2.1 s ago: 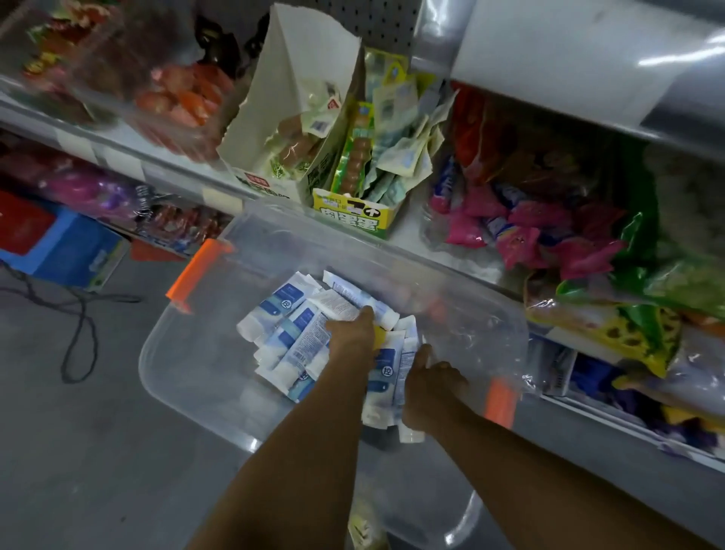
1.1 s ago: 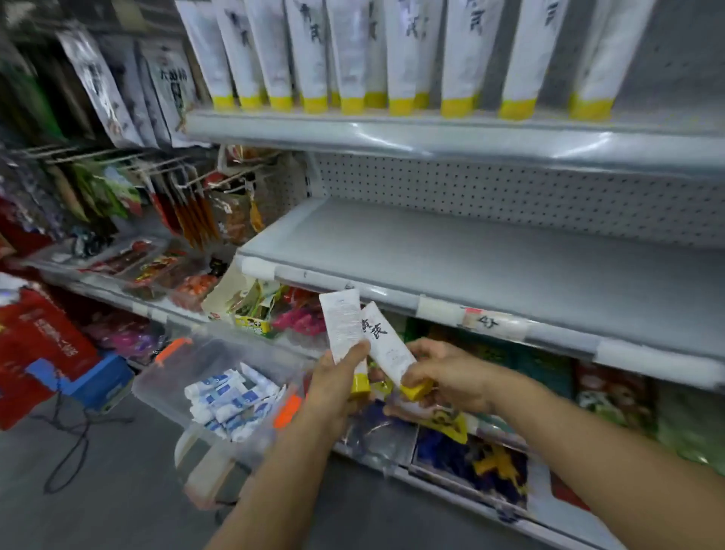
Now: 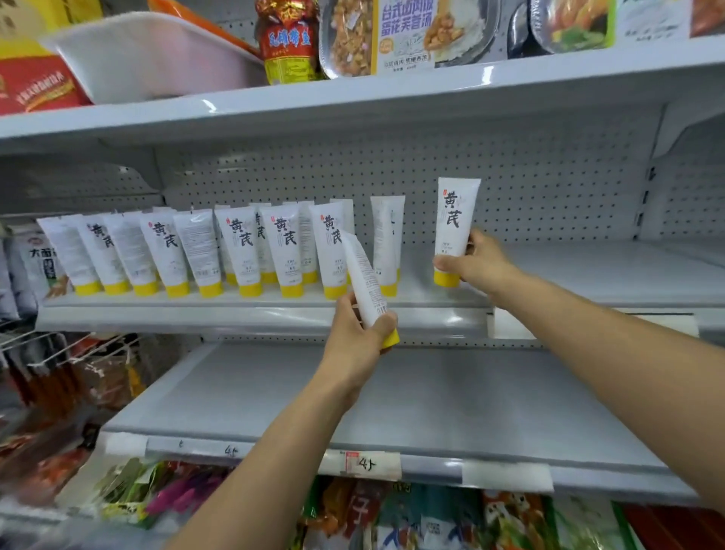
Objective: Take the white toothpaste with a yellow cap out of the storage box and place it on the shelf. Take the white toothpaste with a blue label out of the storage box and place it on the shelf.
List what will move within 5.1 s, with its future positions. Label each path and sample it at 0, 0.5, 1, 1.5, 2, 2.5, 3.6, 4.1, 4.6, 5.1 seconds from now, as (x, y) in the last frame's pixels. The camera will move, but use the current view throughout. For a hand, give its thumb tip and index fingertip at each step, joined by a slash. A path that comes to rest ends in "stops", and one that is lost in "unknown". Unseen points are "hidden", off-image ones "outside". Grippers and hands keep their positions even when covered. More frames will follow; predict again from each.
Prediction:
white tube with yellow cap: (454, 230) (439, 235) (443, 213) stops
white tube with yellow cap: (369, 289) (364, 279) (379, 284) (425, 261) (438, 244) (439, 245) hidden hidden hidden hidden
left hand: (392, 310)/(373, 286) (385, 298)/(364, 275) (402, 306)/(380, 280) (414, 308)/(403, 281) (390, 310)/(385, 293) (393, 313)/(386, 293) outside outside outside outside
right hand: (432, 261)/(449, 239) (425, 263)/(437, 243) (405, 262)/(416, 263) (409, 289)/(413, 271) (421, 267)/(433, 248) (434, 274)/(450, 255) outside/(97, 541) outside outside outside

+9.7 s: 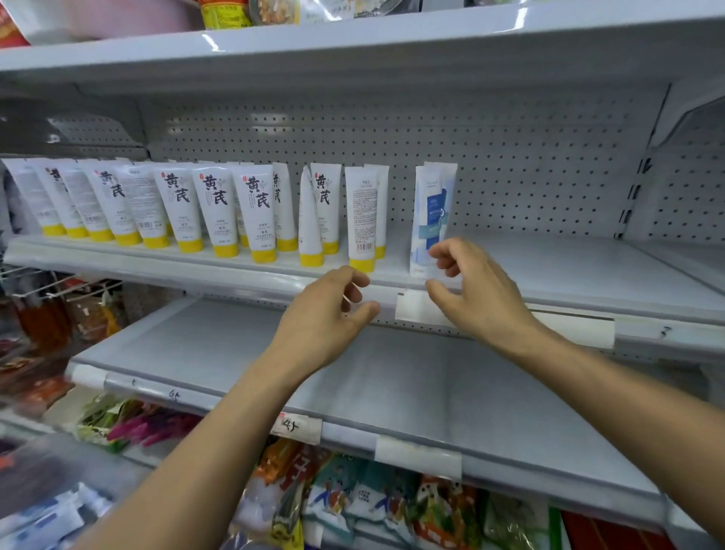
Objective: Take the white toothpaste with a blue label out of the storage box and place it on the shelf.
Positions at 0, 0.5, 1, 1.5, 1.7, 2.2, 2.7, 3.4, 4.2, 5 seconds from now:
white tube with blue label: hidden hidden outside outside outside outside (47, 490) (26, 473) (436, 338) (489, 211)
white tube with blue label: hidden hidden hidden (15, 520) (34, 528) (56, 531) outside outside (346, 357) (398, 244)
left hand: (377, 302)/(370, 282) (182, 439)/(177, 420) outside (16, 535)/(14, 531) (31, 546)/(23, 529) (60, 545)/(45, 544) (8, 495)/(4, 507) outside (369, 362)/(360, 366) (419, 253)/(404, 253)
right hand: (430, 280)/(431, 252) (217, 403)/(212, 380) (17, 487)/(14, 482) (64, 536)/(68, 534) outside/(109, 533) outside (48, 491)/(44, 503) (40, 495)/(53, 459) (417, 376)/(414, 345) (471, 244)/(478, 223)

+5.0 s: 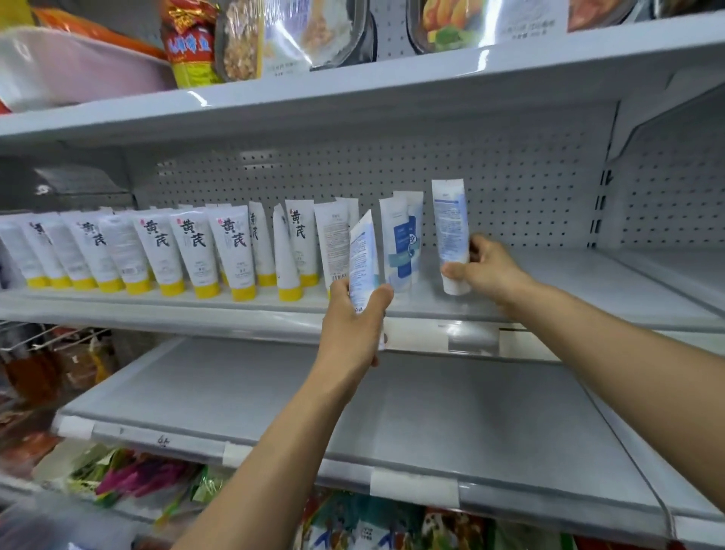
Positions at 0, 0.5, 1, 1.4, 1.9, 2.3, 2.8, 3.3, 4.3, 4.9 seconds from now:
white tube with blue label: (365, 276) (362, 267) (364, 274) (377, 261) (444, 235) (449, 249) stops
left hand: (386, 283)/(373, 283) (383, 273)/(367, 269) (384, 278)/(371, 275) (402, 272)/(383, 259) (410, 283)/(389, 261) (406, 303)/(392, 281) (411, 302)/(401, 285) (364, 401)/(354, 376) outside outside
right hand: (441, 268)/(447, 246) (437, 267)/(446, 249) (437, 266)/(460, 252) (396, 317)/(385, 301) (438, 279)/(433, 255) (445, 289)/(437, 265) (449, 294)/(447, 268) (426, 389)/(408, 353) outside outside

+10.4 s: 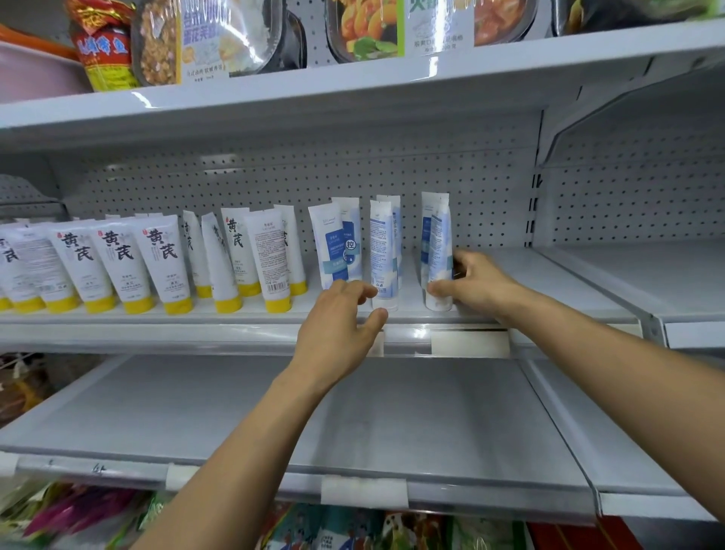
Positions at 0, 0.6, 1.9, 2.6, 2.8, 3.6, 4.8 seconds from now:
white tube with blue label: outside outside outside outside outside outside (189, 515)
white tube with blue label: outside outside outside outside outside outside (98, 531)
left hand: (385, 305)/(376, 285) (381, 325)/(373, 307) outside outside outside outside (156, 516)/(142, 508)
right hand: (426, 288)/(430, 266) (452, 305)/(448, 276) outside outside outside outside (198, 516)/(191, 521)

